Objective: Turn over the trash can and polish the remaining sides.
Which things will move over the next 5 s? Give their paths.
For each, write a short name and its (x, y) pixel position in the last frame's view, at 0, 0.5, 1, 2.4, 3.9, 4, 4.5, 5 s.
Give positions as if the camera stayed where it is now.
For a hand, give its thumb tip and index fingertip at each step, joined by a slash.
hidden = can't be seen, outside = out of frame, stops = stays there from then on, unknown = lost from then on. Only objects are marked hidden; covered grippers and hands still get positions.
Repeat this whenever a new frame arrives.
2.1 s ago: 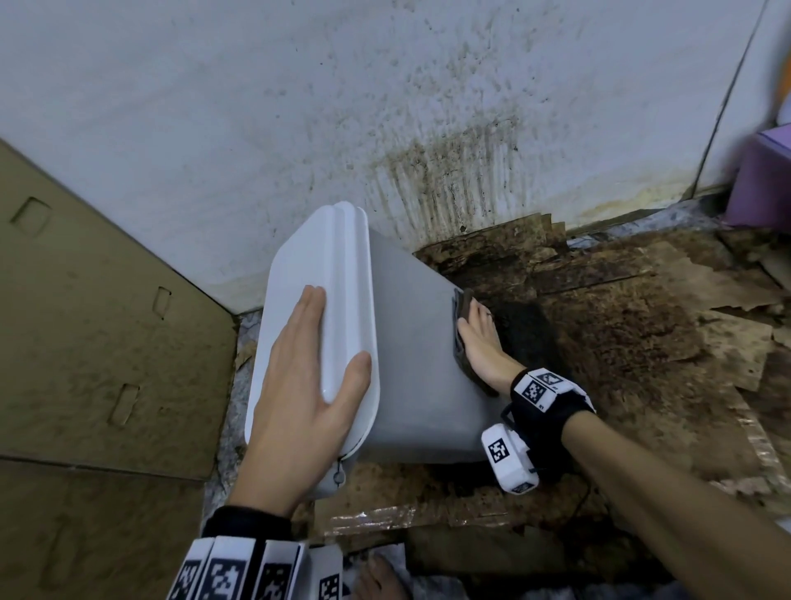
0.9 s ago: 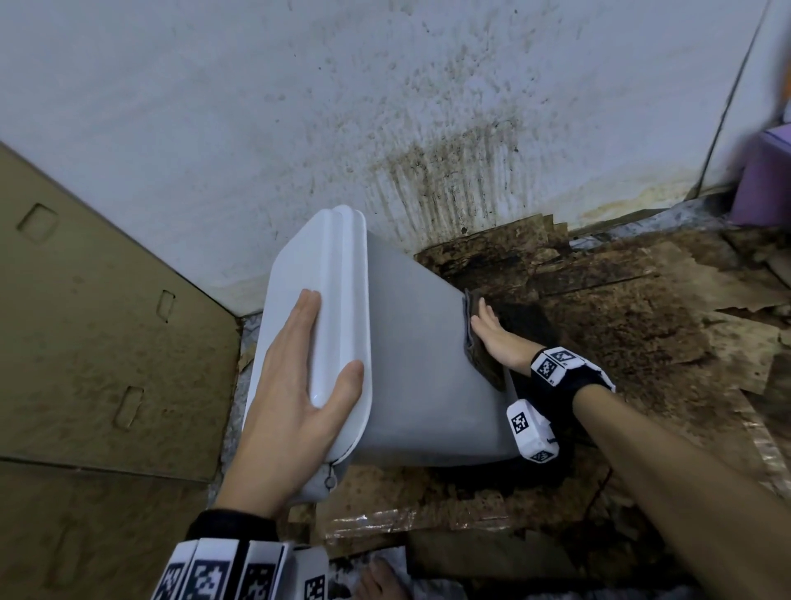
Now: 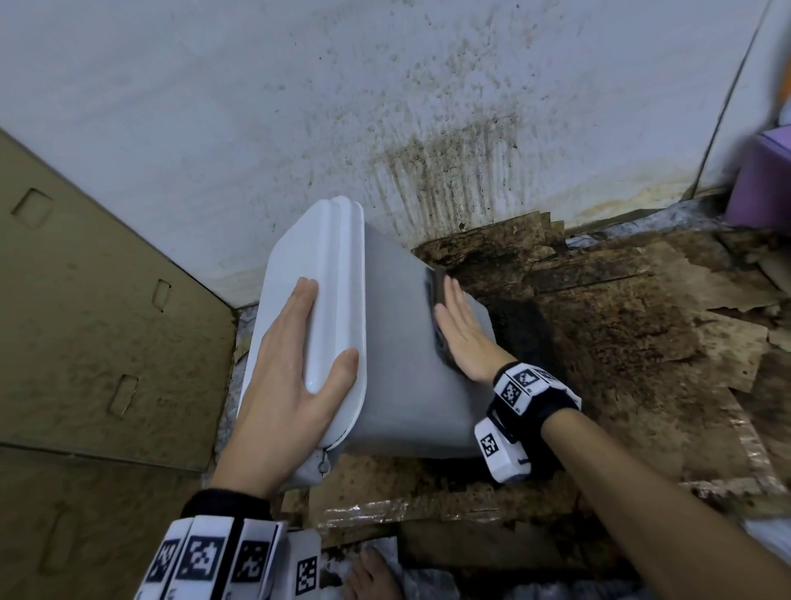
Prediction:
folded dark brown cloth: (439, 315) (453, 324) (384, 323) (399, 363) (452, 367) (435, 363) (414, 367) (447, 364)
left hand: (351, 353)/(311, 277) (356, 351)/(317, 278) (357, 350)/(316, 279) (347, 350)/(308, 281) (341, 348)/(305, 282) stops
right hand: (440, 312)/(447, 286) (452, 322)/(466, 301) (384, 323)/(389, 275) (416, 373)/(411, 323) (459, 377)/(464, 336) (442, 373)/(446, 328) (434, 377)/(426, 329) (452, 371)/(457, 331)

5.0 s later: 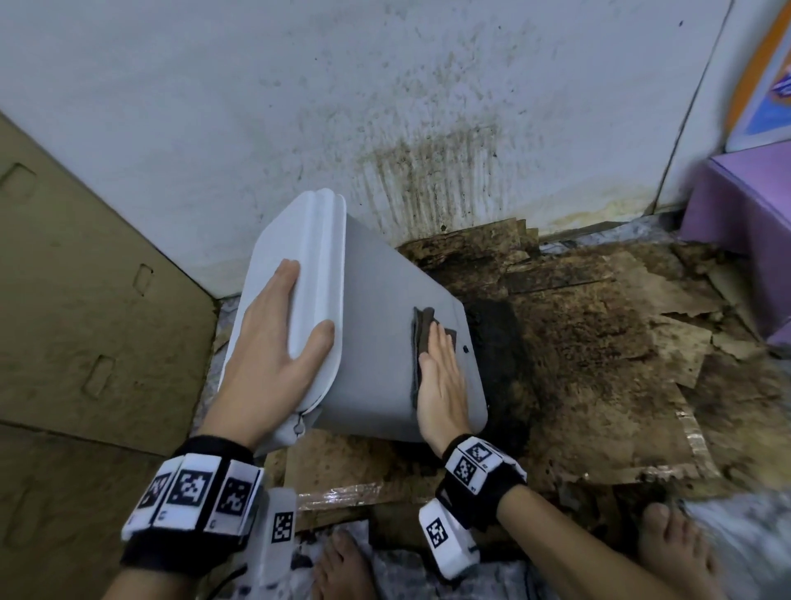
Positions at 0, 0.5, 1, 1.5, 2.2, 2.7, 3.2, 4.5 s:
folded dark brown cloth: (423, 349) (385, 339) (449, 358) (372, 325) (457, 374) (461, 358) (378, 329) (384, 276)
left hand: (323, 322)/(291, 261) (327, 322)/(294, 260) (340, 319)/(305, 256) (334, 317)/(299, 257) (334, 319)/(302, 257) (341, 316)/(308, 253) (350, 311)/(315, 249) (342, 315)/(309, 250)
right hand: (427, 355)/(433, 320) (399, 351)/(398, 307) (456, 361)/(459, 331) (386, 335)/(386, 290) (466, 377)/(471, 352) (459, 362)/(472, 339) (388, 344)/(394, 296) (383, 263)/(390, 234)

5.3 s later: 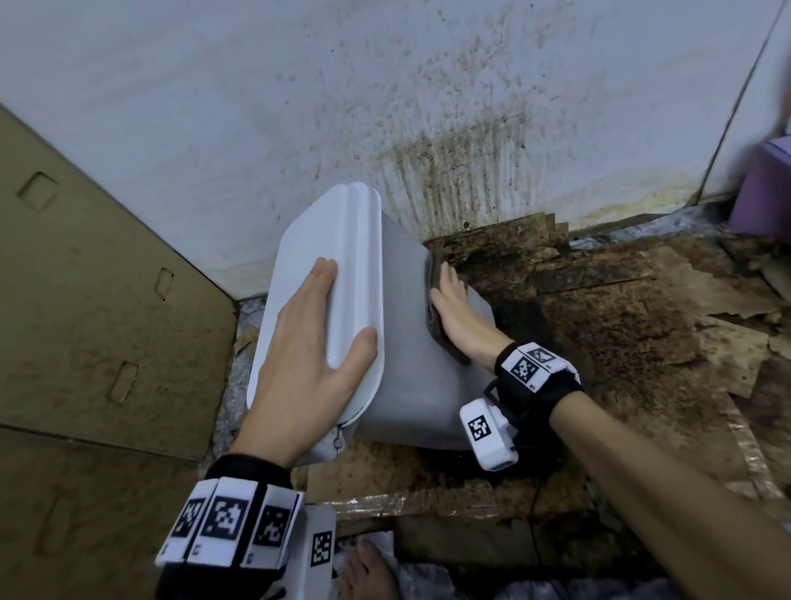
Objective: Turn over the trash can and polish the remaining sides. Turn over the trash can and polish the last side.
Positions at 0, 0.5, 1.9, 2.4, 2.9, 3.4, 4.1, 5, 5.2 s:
grey trash can with white lid: (376, 328) (377, 333) (378, 330) (428, 331) (443, 330) (454, 334) (444, 337) (444, 348) (445, 349)
folded dark brown cloth: (436, 307) (413, 345) (438, 263) (496, 260) (528, 269) (550, 332) (566, 201) (617, 260) (619, 279)
left hand: (366, 331)/(330, 258) (359, 333)/(322, 263) (406, 308)/(368, 246) (345, 288)/(345, 250) (410, 309)/(367, 298) (401, 307)/(380, 260) (372, 337)/(307, 325) (319, 299)/(287, 288) (317, 299)/(287, 283)
right hand: (435, 288)/(444, 263) (417, 361)/(425, 315) (441, 291)/(444, 239) (480, 277)/(479, 240) (464, 305)/(511, 256) (459, 345)/(563, 300) (507, 209)/(584, 180) (542, 260)/(636, 247) (537, 277)/(636, 265)

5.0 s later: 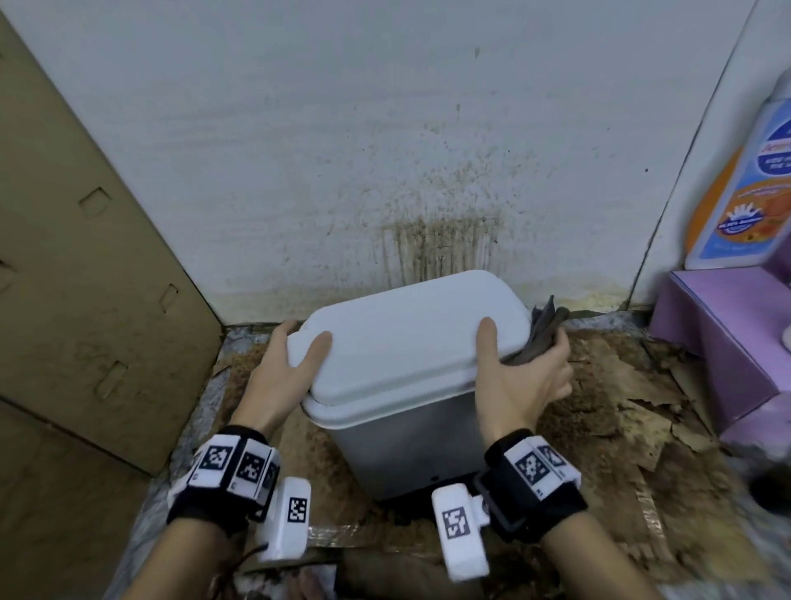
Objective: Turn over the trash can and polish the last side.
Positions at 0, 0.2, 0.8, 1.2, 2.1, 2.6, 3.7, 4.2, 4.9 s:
grey trash can with white lid: (414, 377) (414, 379) (414, 379) (423, 372) (374, 358) (358, 352) (351, 352) (348, 352) (343, 353)
folded dark brown cloth: (540, 332) (540, 345) (537, 315) (549, 333) (474, 296) (468, 296) (431, 359) (400, 337) (431, 370)
left hand: (329, 325)/(299, 315) (326, 325)/(299, 312) (341, 345)/(292, 339) (344, 323)/(318, 312) (440, 292)/(429, 259) (385, 298)/(383, 259) (355, 295)/(362, 263) (348, 295)/(357, 264) (342, 294)/(353, 264)
right hand: (490, 323)/(555, 326) (486, 334)/(554, 338) (508, 310)/(521, 300) (518, 329)/(541, 314) (472, 300)/(454, 288) (472, 287)/(470, 276) (443, 358)/(446, 331) (422, 325)/(425, 300) (450, 366)/(450, 341)

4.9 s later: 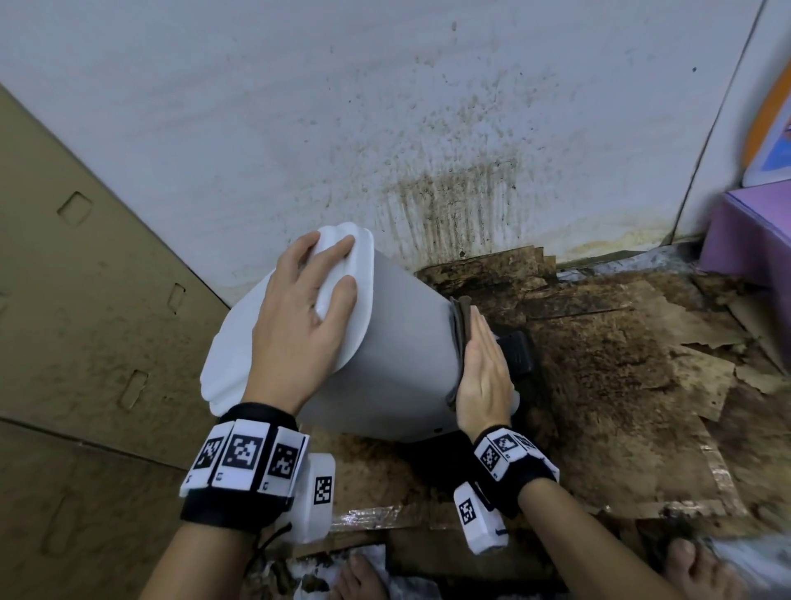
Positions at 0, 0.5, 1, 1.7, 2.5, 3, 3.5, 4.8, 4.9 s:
folded dark brown cloth: (459, 344) (439, 318) (386, 298) (453, 325) (452, 329) (432, 314) (396, 315) (428, 335) (447, 340)
right hand: (479, 339)/(476, 309) (453, 324)/(460, 295) (407, 280)/(405, 247) (463, 301)/(445, 288) (461, 312)/(454, 287) (454, 283)/(439, 272) (418, 309)/(414, 265) (456, 330)/(449, 294) (473, 339)/(466, 304)

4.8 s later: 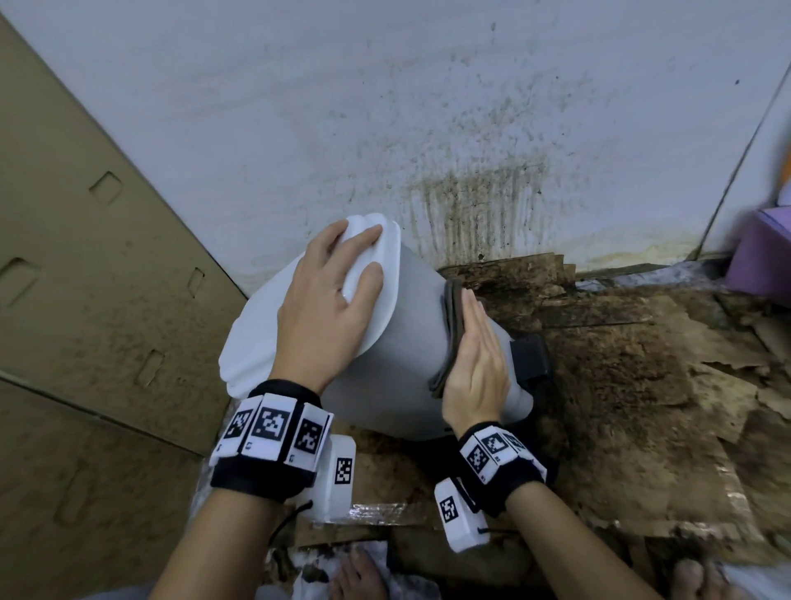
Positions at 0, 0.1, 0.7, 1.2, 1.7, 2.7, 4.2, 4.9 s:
folded dark brown cloth: (449, 334) (466, 341) (416, 298) (429, 318) (464, 335) (474, 331) (411, 286) (468, 321)
left hand: (370, 265)/(378, 229) (365, 264)/(375, 229) (373, 264)/(381, 230) (365, 263)/(374, 229) (362, 261)/(372, 226) (398, 262)/(404, 229) (382, 266)/(390, 231) (385, 265)/(395, 230)
right hand: (478, 331)/(472, 295) (493, 341)/(488, 306) (440, 291)/(442, 252) (449, 316)/(448, 277) (486, 337)/(487, 304) (495, 327)/(489, 293) (427, 267)/(420, 222) (481, 311)/(478, 283)

